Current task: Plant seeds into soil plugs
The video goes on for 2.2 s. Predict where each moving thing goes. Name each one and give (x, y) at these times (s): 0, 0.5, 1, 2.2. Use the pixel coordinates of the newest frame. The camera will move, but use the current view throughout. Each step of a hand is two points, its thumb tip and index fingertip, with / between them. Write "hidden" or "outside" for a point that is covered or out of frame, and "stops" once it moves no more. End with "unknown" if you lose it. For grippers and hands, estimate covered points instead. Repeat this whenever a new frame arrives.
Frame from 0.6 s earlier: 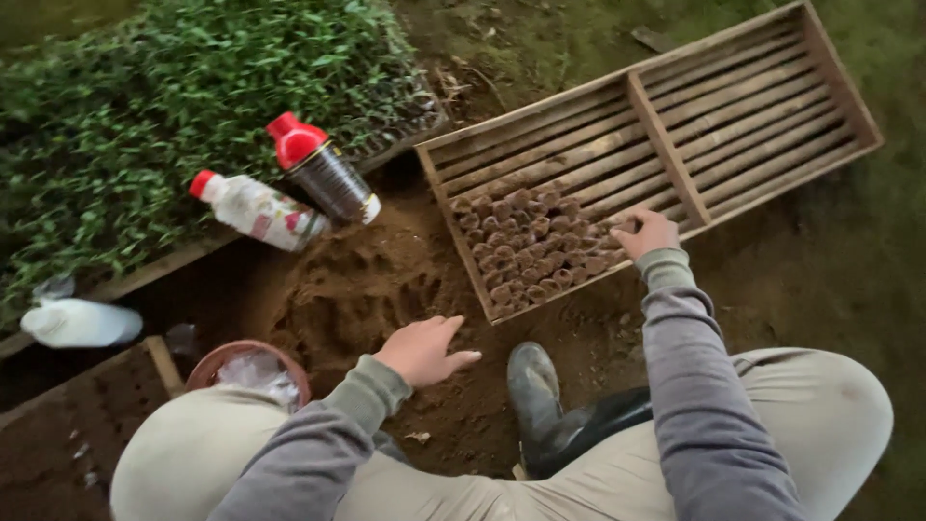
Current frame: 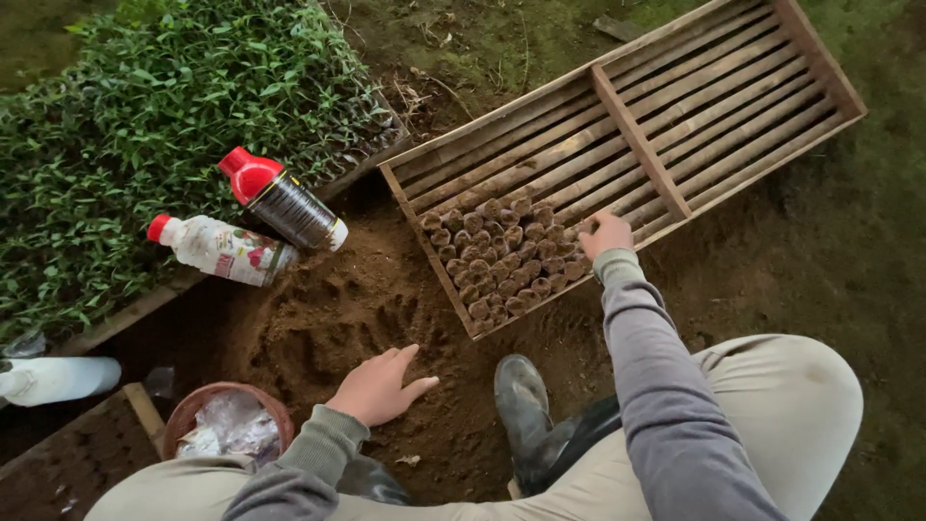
left hand: (432, 378)/(415, 348) (426, 377)/(410, 347) (428, 373)/(411, 344) (386, 333)/(365, 304)
right hand: (580, 235)/(585, 227) (572, 234)/(569, 228) (570, 241)/(568, 228) (439, 323)/(422, 302)

